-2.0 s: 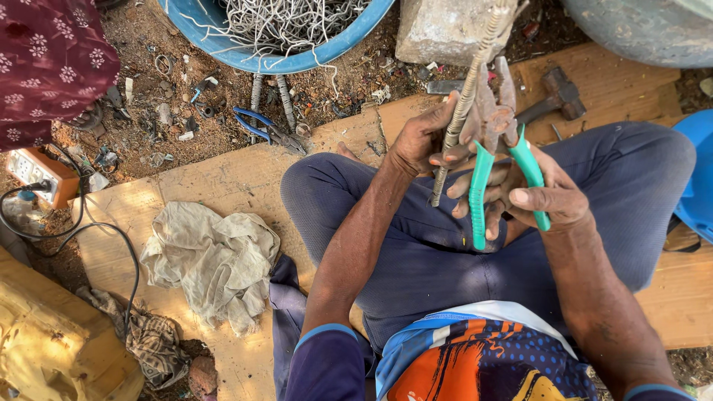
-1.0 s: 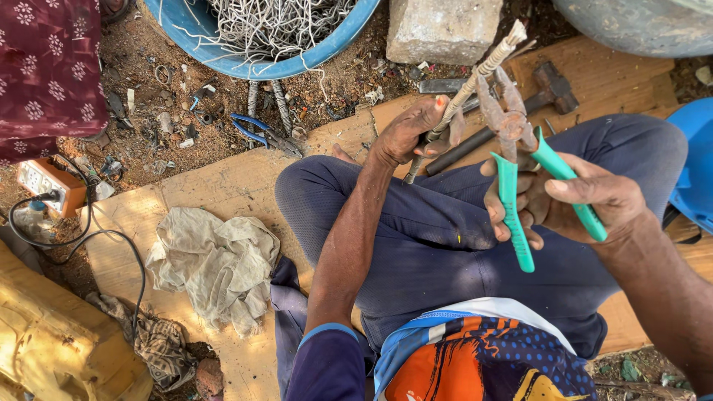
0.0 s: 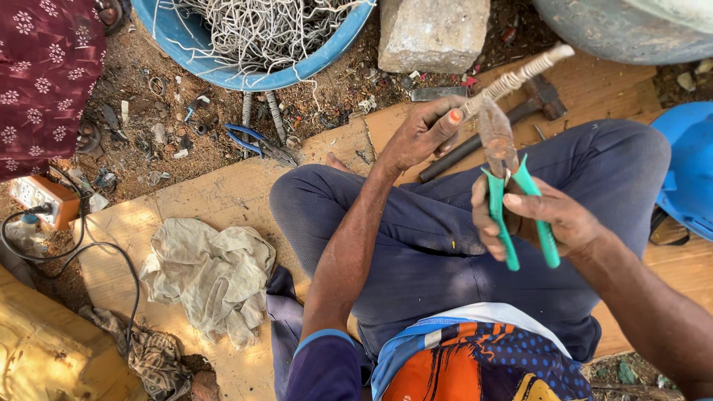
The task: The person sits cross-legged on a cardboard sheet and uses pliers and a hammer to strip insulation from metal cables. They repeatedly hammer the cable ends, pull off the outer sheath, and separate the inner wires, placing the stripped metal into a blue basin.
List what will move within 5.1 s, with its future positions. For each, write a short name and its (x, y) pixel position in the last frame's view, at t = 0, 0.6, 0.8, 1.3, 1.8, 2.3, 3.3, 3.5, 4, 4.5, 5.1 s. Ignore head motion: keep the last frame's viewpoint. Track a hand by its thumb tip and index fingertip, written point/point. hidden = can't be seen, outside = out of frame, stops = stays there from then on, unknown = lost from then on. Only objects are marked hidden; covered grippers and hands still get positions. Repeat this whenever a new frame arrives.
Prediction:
wire-wrapped cable piece: (474, 106) (440, 102) (440, 94) (400, 96) (429, 89) (408, 95) (349, 140) (346, 147) (333, 151) (365, 129) (379, 144)
green-handled pliers: (507, 173) (523, 105) (510, 97) (440, 156) (510, 92) (620, 88) (517, 113) (512, 130) (516, 172) (512, 146) (496, 157)
left hand: (454, 119)/(469, 123) (424, 83)/(443, 117) (426, 85)/(446, 111) (388, 77)/(418, 91) (422, 69)/(453, 84) (434, 90)/(422, 96) (421, 138)/(399, 138) (415, 158)/(397, 138) (391, 158)/(402, 149) (399, 156)/(402, 154) (404, 184)/(416, 177)
right hand: (515, 198)/(481, 200) (531, 120)/(537, 72) (504, 115)/(513, 91) (437, 160)/(437, 161) (508, 117)/(513, 65) (620, 76)/(610, 26) (541, 105)/(534, 67) (544, 133)/(531, 89) (526, 192)/(536, 177) (535, 118)/(517, 99) (504, 124)/(510, 109)

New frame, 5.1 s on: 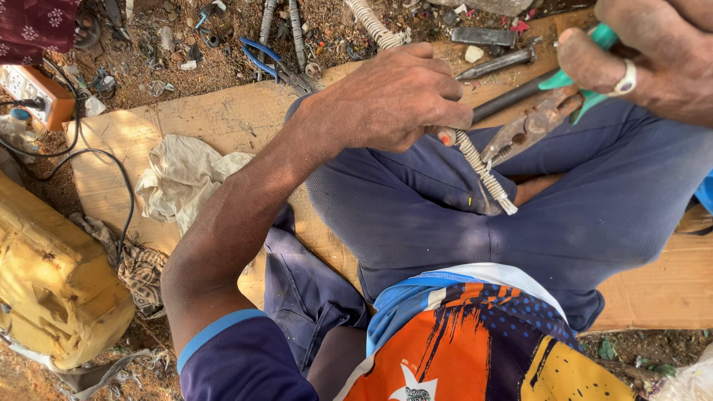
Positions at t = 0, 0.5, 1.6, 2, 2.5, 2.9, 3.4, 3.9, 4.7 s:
wire-wrapped cable piece: (423, 78) (420, 76) (476, 8) (492, 8) (510, 30) (513, 53) (500, 40) (517, 33) (513, 12)
green-handled pliers: (566, 98) (570, 101) (574, 109) (487, 72) (494, 34) stops
left hand: (443, 128)/(458, 121) (442, 99)/(461, 96) (477, 28)/(488, 21) (494, 20)/(520, 8) (490, 46)/(509, 60) (506, 64)/(522, 73) (526, 37)/(527, 21) (526, 39)/(531, 21) (509, 19)/(510, 33)
right hand: (576, 65)/(587, 49) (582, 101)/(578, 69) (549, 128)/(517, 122) (491, 72)/(491, 75) outside (550, 3)/(541, 24) (581, 27)/(570, 42) (612, 12)/(601, 22) (619, 12)/(593, 40)

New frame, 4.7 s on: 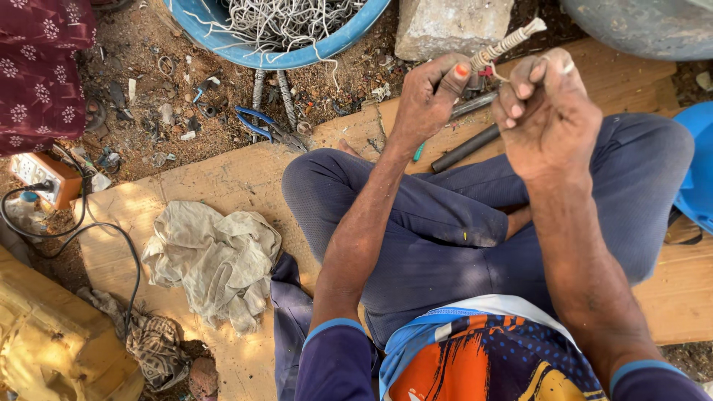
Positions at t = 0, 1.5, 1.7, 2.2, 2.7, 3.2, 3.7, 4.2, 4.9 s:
wire-wrapped cable piece: (474, 65) (499, 57) (492, 83) (511, 87) (486, 68) (501, 104) (496, 87) stops
left hand: (470, 72)/(475, 81) (501, 67)/(495, 45) (494, 77)/(519, 68) (515, 97)/(529, 103) (498, 65)/(484, 48) (496, 93)/(530, 99) (505, 100)/(520, 105) (490, 98)/(507, 84) (495, 91)/(508, 87)
right hand: (563, 63)/(546, 87) (571, 78)/(566, 102) (628, 63)/(615, 82) (658, 74)/(612, 90) (564, 111)/(546, 132) (670, 18)/(621, 51) (589, 56)/(614, 22) (535, 81)/(541, 74) (525, 98)/(529, 90)

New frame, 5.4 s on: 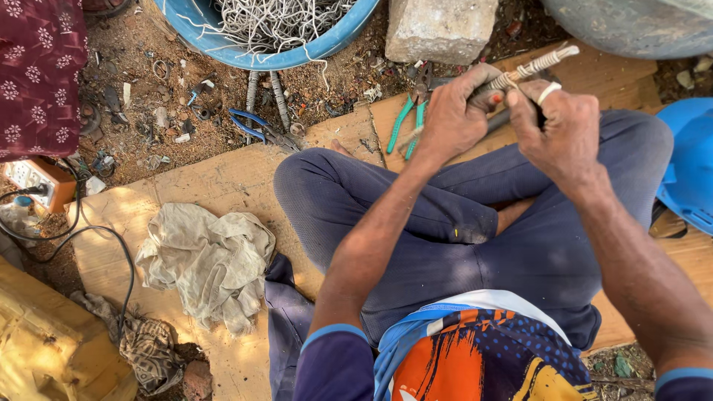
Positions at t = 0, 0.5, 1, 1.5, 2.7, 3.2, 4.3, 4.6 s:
wire-wrapped cable piece: (490, 88) (483, 101) (479, 94) (492, 111) (488, 74) (499, 79) (480, 62) (484, 98)
left hand: (504, 91)/(503, 90) (483, 104)/(497, 108) (485, 103)/(487, 92) (491, 114)/(506, 125) (489, 81)/(479, 67) (503, 94)/(508, 96) (482, 78)/(474, 64) (475, 110)/(506, 117)
right hand: (512, 97)/(512, 104) (510, 92)/(511, 91) (504, 98)/(500, 96) (524, 90)/(525, 95) (495, 90)/(491, 102) (547, 68)/(539, 85) (501, 110)/(490, 119) (573, 101)/(562, 106)

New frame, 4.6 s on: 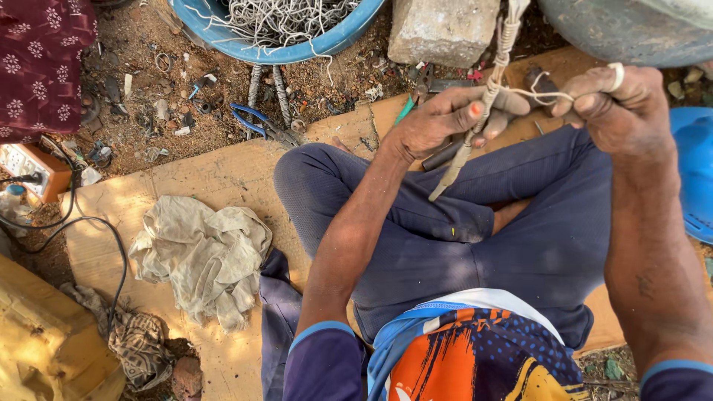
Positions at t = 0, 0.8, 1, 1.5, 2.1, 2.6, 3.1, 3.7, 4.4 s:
wire-wrapped cable piece: (488, 98) (491, 91) (489, 61) (479, 81) (497, 68) (484, 59) (484, 82) (483, 67) (476, 96)
left hand: (479, 109)/(509, 117) (486, 95)/(509, 105) (487, 72)/(494, 73) (476, 86)/(503, 80) (498, 79)/(499, 59) (488, 66)/(495, 65) (484, 77)/(502, 62) (479, 70)/(483, 50) (490, 99)/(490, 81)
right hand: (576, 102)/(565, 107) (603, 113)/(592, 110) (552, 112)/(542, 122) (600, 120)/(584, 117) (535, 132)/(525, 134) (598, 131)/(581, 134) (583, 137)/(570, 138) (490, 187)/(485, 169) (559, 125)/(556, 120)

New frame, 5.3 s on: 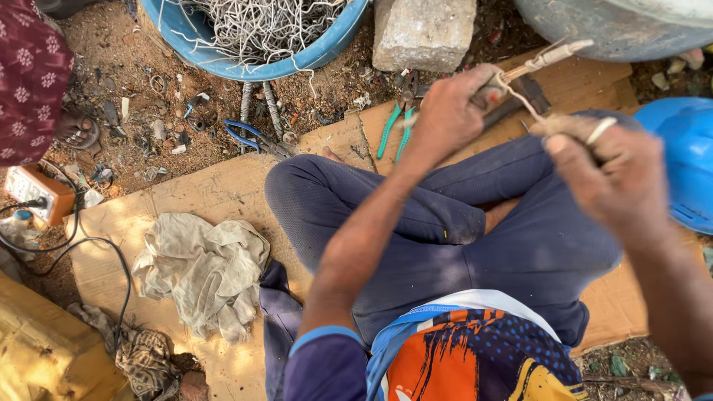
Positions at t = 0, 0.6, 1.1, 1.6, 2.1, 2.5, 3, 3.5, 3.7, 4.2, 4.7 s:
wire-wrapped cable piece: (490, 86) (480, 117) (480, 103) (458, 102) (436, 59) (421, 39) (413, 40) (398, 25) (402, 22) (434, 50) (442, 56)
green-handled pliers: (402, 111) (402, 111) (402, 111) (402, 111) (402, 111) (402, 111) (404, 115) (453, 113) (440, 127) (467, 90) (486, 104)
left hand: (498, 93)/(500, 87) (479, 115)/(510, 119) (479, 115)/(493, 98) (473, 109)/(473, 87) (434, 68)/(445, 41) (436, 44)/(439, 15) (422, 46)/(425, 18) (407, 24)/(409, 1) (412, 26)/(413, 2) (442, 63)/(446, 33) (447, 64)/(462, 35)
right hand: (548, 140)/(537, 128) (592, 141)/(579, 127) (568, 177)/(558, 158) (536, 169)/(530, 150) (512, 109)/(508, 88) (433, 154)/(426, 146) (395, 130)/(410, 115) (442, 147)/(445, 118) (442, 174)/(442, 131) (481, 129)/(470, 128) (493, 139)/(486, 143)

